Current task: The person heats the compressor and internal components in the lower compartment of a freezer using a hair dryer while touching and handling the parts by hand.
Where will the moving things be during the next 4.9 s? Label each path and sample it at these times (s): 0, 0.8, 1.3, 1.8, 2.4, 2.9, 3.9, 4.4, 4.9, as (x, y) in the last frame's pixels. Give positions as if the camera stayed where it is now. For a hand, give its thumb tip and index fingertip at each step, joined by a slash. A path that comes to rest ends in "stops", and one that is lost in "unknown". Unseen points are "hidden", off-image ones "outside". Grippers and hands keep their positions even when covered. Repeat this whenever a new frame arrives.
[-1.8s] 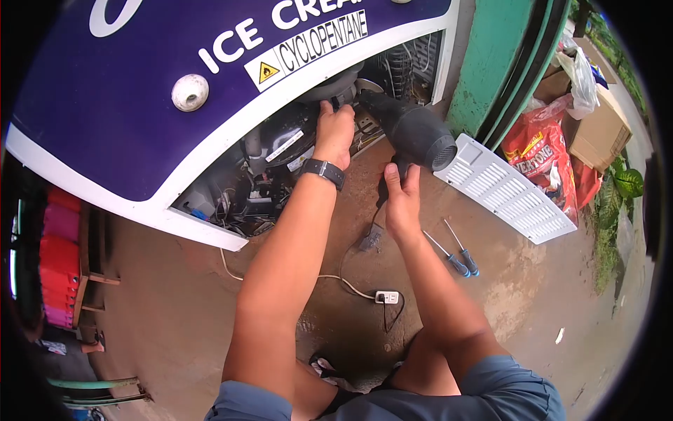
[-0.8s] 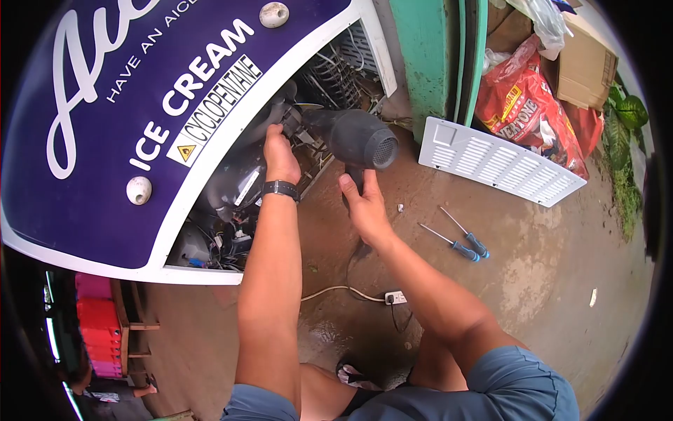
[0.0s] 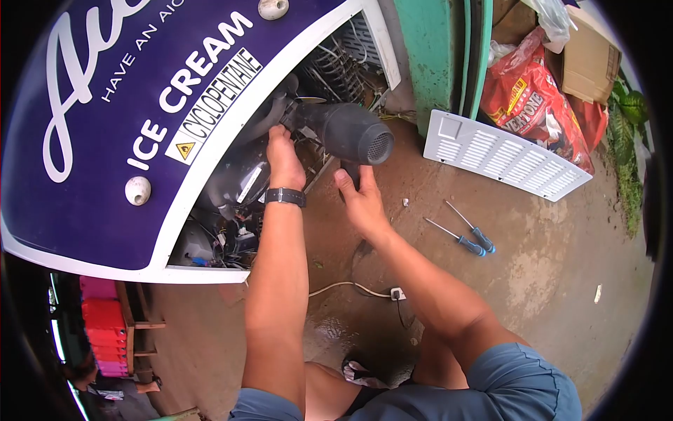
black hair dryer: (349, 133) (355, 132) (343, 148) (307, 162) (274, 165) (235, 188) (252, 192) (247, 193) (246, 190)
left hand: (277, 122)/(282, 122) (261, 265)/(263, 249) (196, 267)/(177, 268) (195, 265)/(174, 267) (198, 264)/(173, 269) (193, 266)/(177, 267) (194, 265)/(178, 267) (197, 263)/(172, 271) (200, 261)/(171, 271)
right hand: (336, 171)/(349, 149) (339, 175)/(347, 152) (333, 187)/(340, 169) (316, 200)/(320, 182) (291, 199)/(297, 174) (265, 217)/(265, 183) (287, 211)/(278, 183) (278, 217)/(270, 188) (278, 217)/(270, 189)

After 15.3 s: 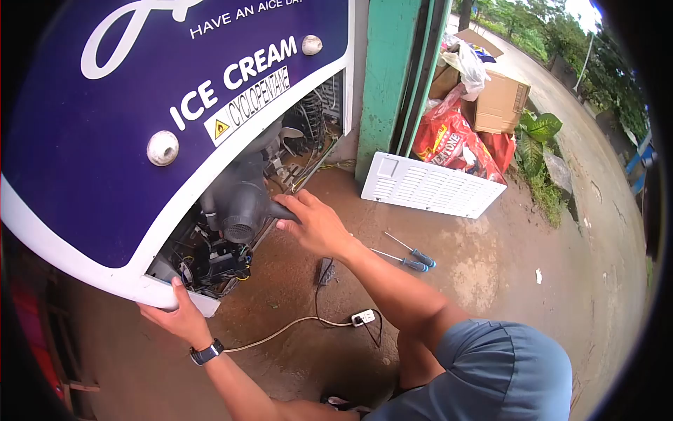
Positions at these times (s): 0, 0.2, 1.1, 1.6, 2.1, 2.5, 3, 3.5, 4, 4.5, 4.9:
black hair dryer: (244, 202) (246, 202) (242, 206) (244, 205) (247, 204) (235, 204) (274, 160) (277, 171) (280, 205) (303, 152) (306, 153)
left hand: (172, 279)/(135, 287) (171, 278)/(134, 291) outside (426, 401)/(424, 385) (345, 391)/(342, 376) (169, 286)/(128, 294) (179, 279)/(139, 289) (179, 280)/(141, 290) (181, 280)/(139, 291) (270, 272)/(231, 251) (247, 262)/(225, 249)
right hand: (281, 224)/(278, 199) (279, 228)/(277, 201) (280, 226)/(277, 200) (279, 225)/(275, 200) (283, 222)/(278, 196) (277, 222)/(274, 198) (297, 195)/(294, 180) (305, 202)/(293, 193) (314, 227)/(303, 215) (318, 191)/(307, 179) (324, 187)/(317, 175)

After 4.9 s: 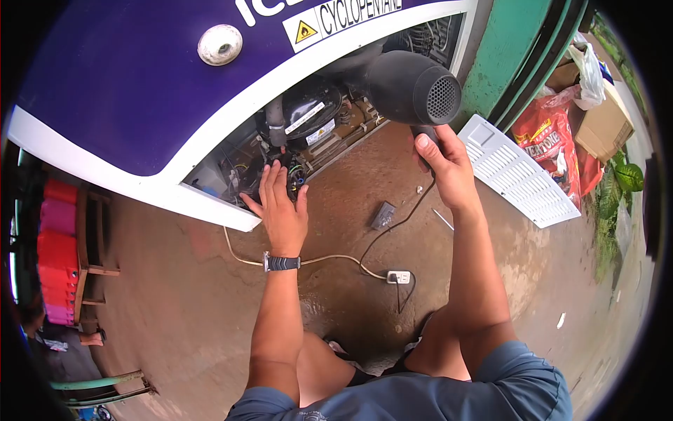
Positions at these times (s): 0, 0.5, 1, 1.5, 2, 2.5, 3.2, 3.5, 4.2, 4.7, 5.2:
black hair dryer: (406, 88) (415, 90) (366, 127) (362, 126) (400, 106) (398, 103) (388, 109) (380, 112) (357, 123) (358, 121) (347, 120)
left hand: (304, 187)/(283, 167) (299, 194)/(281, 171) (293, 197)/(282, 174) (301, 199)/(283, 176) (189, 197)/(149, 209) (215, 186)/(167, 196) stops
right hand: (417, 135)/(412, 118) (419, 139)/(417, 118) (390, 158)/(395, 132) (387, 156)/(393, 132) (402, 147)/(409, 127) (398, 147)/(403, 129) (387, 151)/(393, 133) (382, 154)/(390, 134) (378, 157)/(388, 133) (384, 155)/(392, 129) (379, 151)/(385, 124)

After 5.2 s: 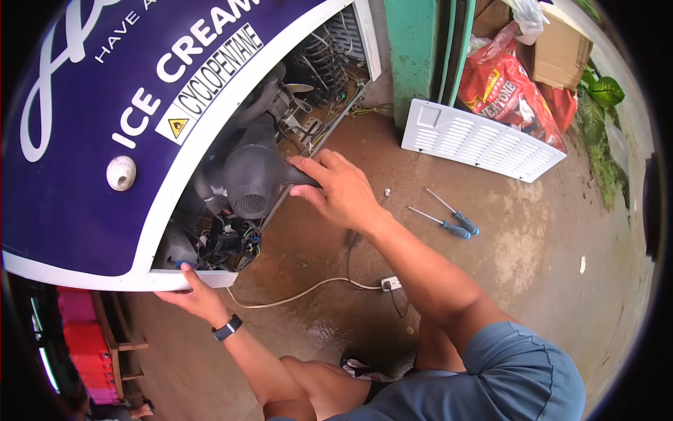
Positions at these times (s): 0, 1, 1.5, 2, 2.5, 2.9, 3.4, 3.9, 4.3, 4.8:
black hair dryer: (256, 176) (288, 159) (319, 158) (321, 142) (319, 138) (317, 140) (315, 139) (313, 140) (312, 143) (256, 175)
left hand: (182, 264)/(151, 278) (181, 265)/(154, 279) (179, 270)/(151, 277) (175, 278)/(152, 276) stops
right hand: (295, 192)/(294, 164) (308, 188)/(312, 162) (331, 192)/(326, 170) (328, 183)/(330, 164) (321, 181)/(323, 164) (319, 182)/(322, 163) (316, 179)/(321, 163) (317, 179)/(322, 162) (316, 181)/(321, 168) (279, 205)/(279, 174)

